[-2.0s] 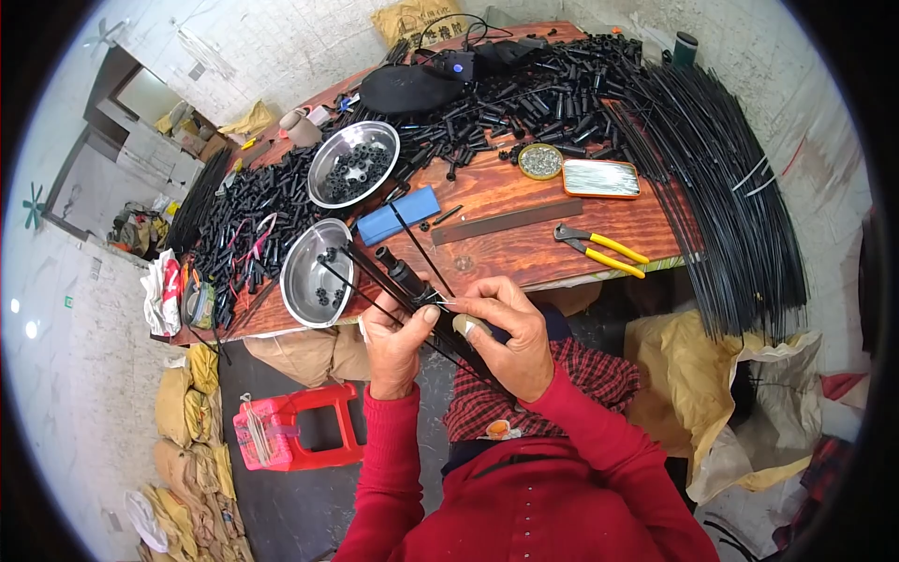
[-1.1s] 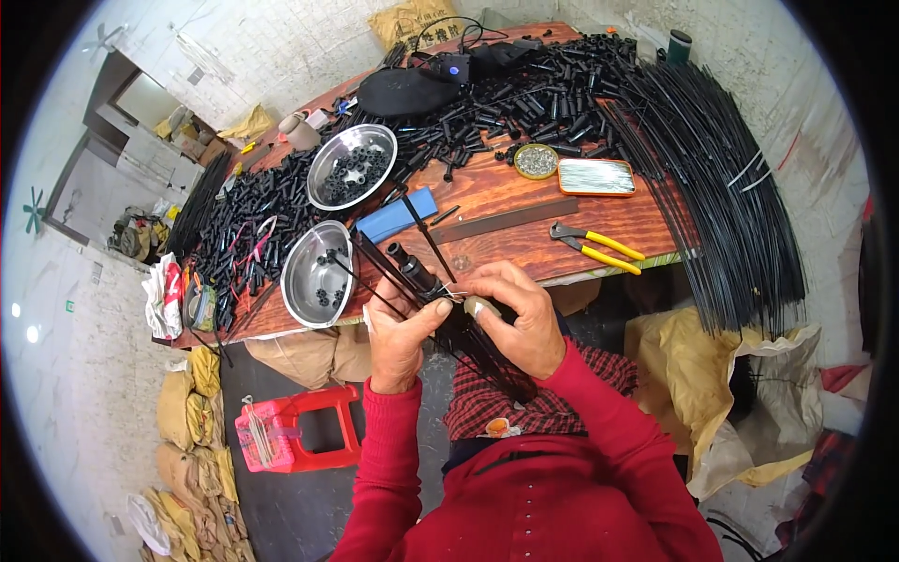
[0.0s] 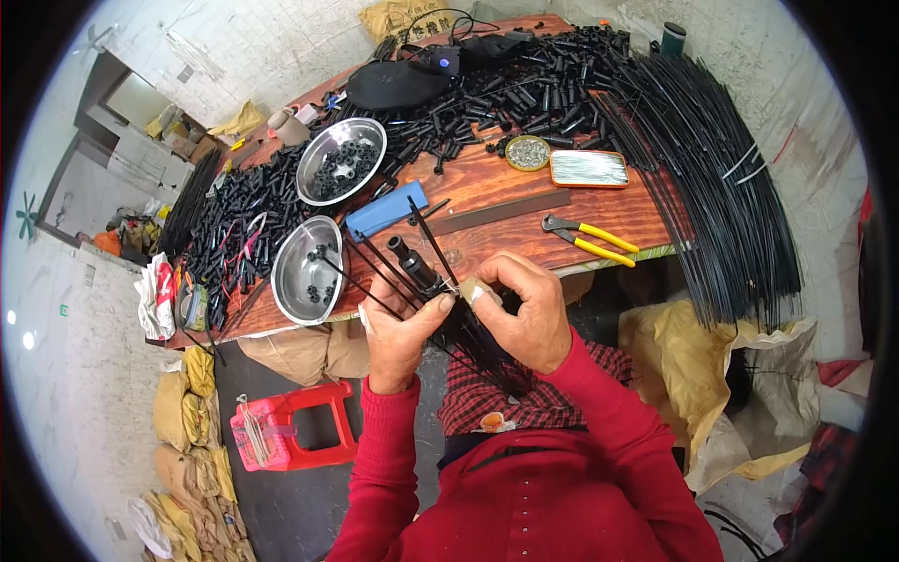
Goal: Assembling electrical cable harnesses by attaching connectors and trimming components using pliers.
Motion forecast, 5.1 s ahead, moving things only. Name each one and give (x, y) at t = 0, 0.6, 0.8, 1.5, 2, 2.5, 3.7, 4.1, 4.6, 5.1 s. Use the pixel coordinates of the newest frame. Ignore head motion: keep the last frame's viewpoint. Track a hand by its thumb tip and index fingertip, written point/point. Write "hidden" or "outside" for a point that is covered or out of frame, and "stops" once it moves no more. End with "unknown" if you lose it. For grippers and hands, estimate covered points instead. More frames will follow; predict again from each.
bundle of black ribs wired to a plastic hub: (434, 289) (438, 283) (434, 283) (431, 292) (447, 310) (441, 289) (437, 288) (429, 289) (442, 290) (445, 291)
yellow-handled cutting pliers: (582, 235) (582, 235) (582, 235) (582, 235) (582, 235) (582, 235) (582, 235) (578, 234) (591, 230) (533, 275)
left hand: (448, 297)/(419, 266) (451, 287)/(428, 259) (446, 288)/(423, 258) (443, 299)/(422, 270) (469, 324)/(457, 288) (457, 301)/(449, 270) (454, 296)/(448, 268) (445, 296)/(437, 271) (456, 296)/(451, 267) (459, 299)/(456, 269)
right hand: (477, 289)/(483, 281) (476, 293)/(478, 280) (479, 298)/(478, 282) (475, 315)/(471, 303) (469, 266)/(465, 257) (437, 249)/(428, 249) (480, 291)/(473, 276) (569, 245)/(573, 221) (591, 248)/(601, 249) (559, 301)/(549, 277)

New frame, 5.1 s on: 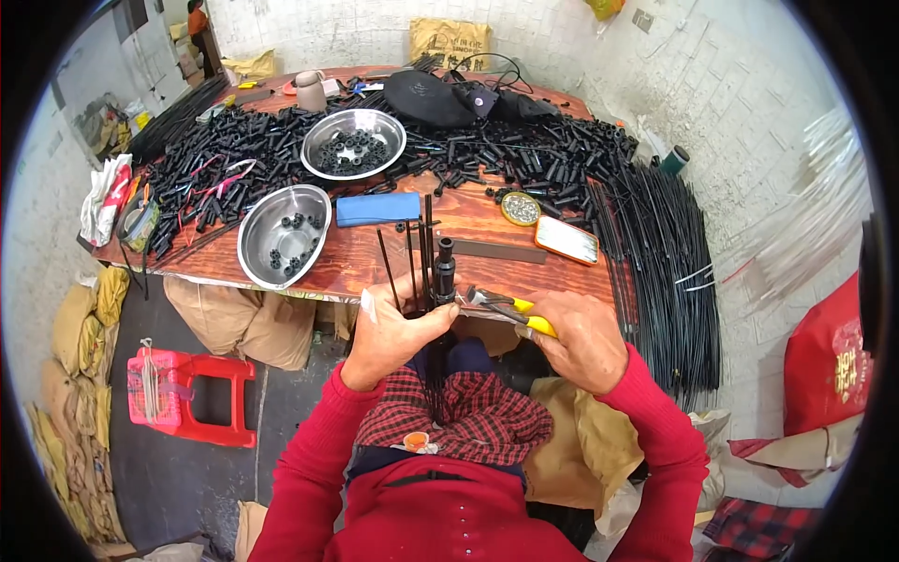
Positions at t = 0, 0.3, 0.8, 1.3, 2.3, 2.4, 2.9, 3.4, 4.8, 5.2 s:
bundle of black ribs wired to a plastic hub: (441, 296) (440, 297) (439, 298) (422, 314) (426, 317) (431, 314) (435, 319) (433, 318) (447, 318) (441, 312)
yellow-handled cutting pliers: (513, 309) (506, 307) (511, 311) (497, 318) (504, 350) (505, 349) (513, 351) (507, 354) (525, 346) (515, 343)
left hand: (454, 307)/(456, 281) (450, 309)/(453, 282) (451, 309)/(451, 289) (456, 334)/(455, 296) (448, 336)/(449, 305) (453, 339)/(452, 307) (458, 342)/(459, 310) (455, 343)/(455, 307) (472, 341)/(474, 312) (463, 334)/(462, 307)
right hand: (533, 336)/(531, 313) (531, 333)/(526, 308) (526, 328)/(541, 310) (516, 333)/(534, 318) (532, 352)/(536, 389) (531, 351)/(534, 391) (548, 342)/(543, 395) (546, 340)/(534, 408) (541, 365)/(516, 371) (522, 362)/(504, 374)

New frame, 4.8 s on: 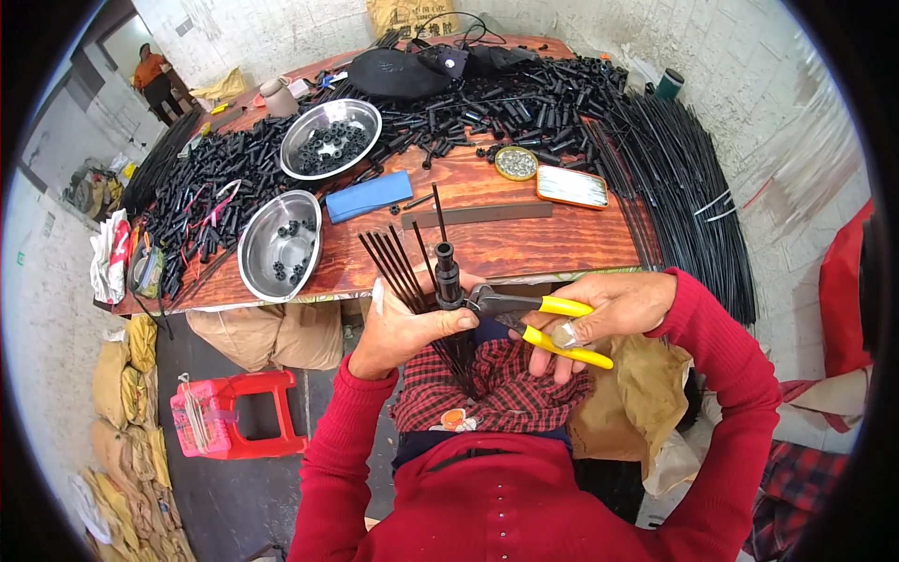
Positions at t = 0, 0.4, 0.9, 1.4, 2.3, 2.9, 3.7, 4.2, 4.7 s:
bundle of black ribs wired to a plastic hub: (448, 299) (441, 294) (413, 290) (420, 295) (423, 291) (418, 284) (433, 299) (437, 302) (431, 299)
yellow-handled cutting pliers: (534, 318) (524, 315) (507, 303) (468, 271) (476, 263) (492, 300) (511, 328) stops
left hand: (478, 320)/(476, 288) (467, 314)/(464, 284) (440, 313)/(438, 270) (442, 320)/(440, 268) (444, 304)/(445, 277) (441, 301)/(438, 269) (451, 319)/(450, 289) (460, 325)/(457, 282) (454, 323)/(452, 276)
right hand: (554, 335)/(532, 343) (535, 334)/(521, 347) (505, 319)/(501, 345) (466, 319)/(466, 277) (464, 297)/(447, 289) (522, 319)/(502, 291) (530, 364)/(535, 356) (551, 309)/(546, 380) (548, 328)/(545, 376)

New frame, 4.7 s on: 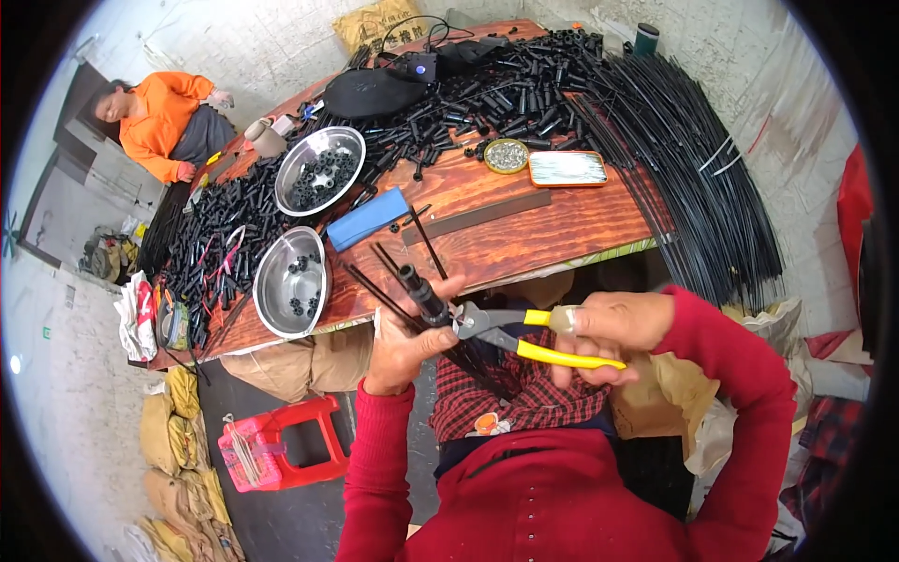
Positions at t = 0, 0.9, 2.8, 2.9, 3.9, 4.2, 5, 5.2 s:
bundle of black ribs wired to a plastic hub: (434, 316) (442, 316) (431, 310) (431, 310) (423, 297) (426, 291) (438, 301) (438, 299)
yellow-handled cutting pliers: (521, 332) (525, 330) (515, 326) (515, 326) (516, 315) (518, 309) stops
left hand: (459, 338)/(453, 289) (464, 340)/(466, 303) (454, 334)/(441, 292) (453, 335)/(441, 292) (446, 316)/(435, 275) (438, 303)/(439, 272) (455, 315)/(444, 283) (457, 313)/(445, 283)
right hand: (554, 329)/(562, 375) (553, 327)/(557, 363) (546, 339)/(534, 350) (546, 339)/(535, 350) (537, 327)/(534, 351) (542, 320)/(548, 335) (548, 326)/(566, 337) (545, 330)/(561, 330)

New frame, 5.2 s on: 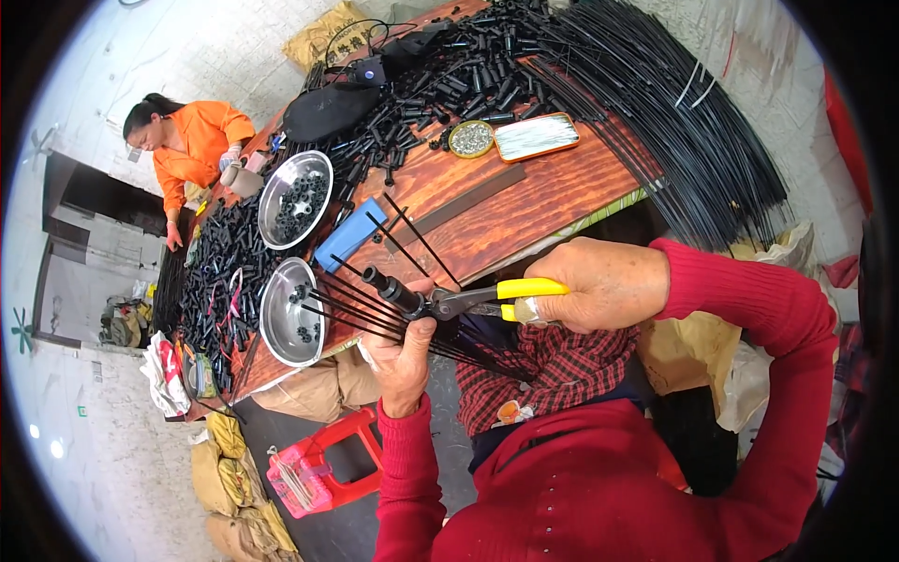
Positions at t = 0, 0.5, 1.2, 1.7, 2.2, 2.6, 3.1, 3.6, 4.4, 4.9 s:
bundle of black ribs wired to a plastic hub: (416, 306) (399, 298) (396, 297) (400, 297) (392, 291) (383, 302) (368, 281) (360, 262) (365, 260) (373, 264)
yellow-handled cutting pliers: (499, 301) (478, 305) (476, 302) (478, 305) (465, 305) (502, 252) (481, 144) (463, 144) (459, 148) (467, 117)
left hand: (435, 318)/(422, 288) (404, 306)/(400, 270) (401, 307)/(406, 274) (406, 306)/(404, 273) (397, 295)/(394, 266) (368, 290)/(374, 275) (363, 285)/(373, 265) (358, 266)/(370, 250) (361, 262)/(376, 244) (369, 269)/(386, 245)
right hand: (525, 319)/(546, 313) (505, 317)/(516, 313) (505, 313)/(519, 324) (500, 325)/(519, 327) (485, 324)/(498, 313) (516, 279)/(501, 281) (492, 155)/(496, 148) (474, 145)/(479, 140) (470, 148)/(468, 140) (470, 129)/(476, 125)

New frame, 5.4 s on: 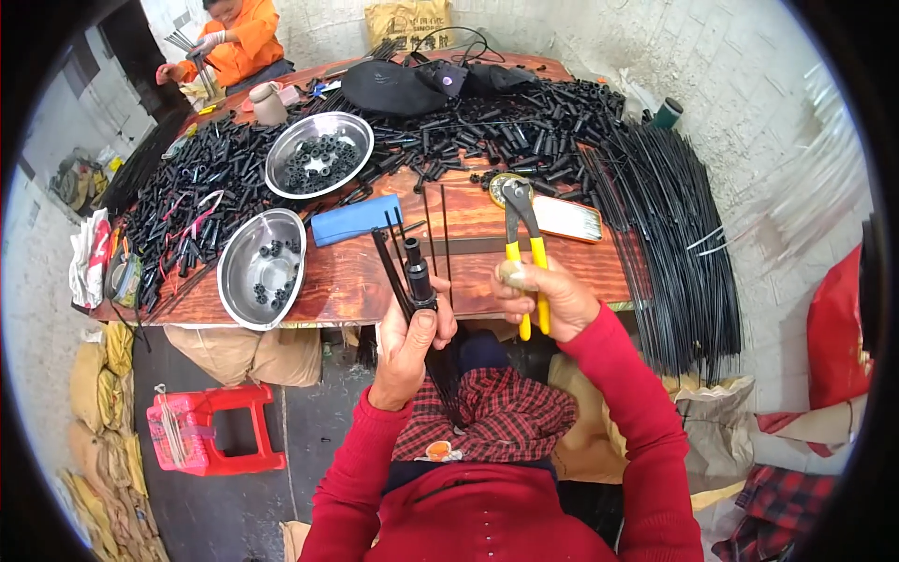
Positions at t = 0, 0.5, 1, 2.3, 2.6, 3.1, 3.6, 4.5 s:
bundle of black ribs wired to a plastic hub: (423, 299) (440, 344) (442, 358) (458, 352) (459, 349) (459, 350) (455, 344) (431, 342)
yellow-handled cutting pliers: (524, 244) (534, 319) (516, 386) (538, 335) (535, 327) (535, 327) (517, 328) (519, 360)
left hand: (427, 311)/(443, 283) (475, 355)/(466, 329) (485, 368)/(471, 334) (475, 367)/(481, 312) (480, 366)/(484, 314) (482, 367)/(484, 313) (472, 364)/(481, 303) (435, 361)/(469, 324)
right hand: (510, 270)/(497, 277) (498, 351)/(490, 350) (514, 378)/(515, 367) (502, 351)/(489, 347) (495, 346)/(480, 328) (496, 344)/(485, 338) (490, 338)/(484, 324) (520, 383)/(514, 388)

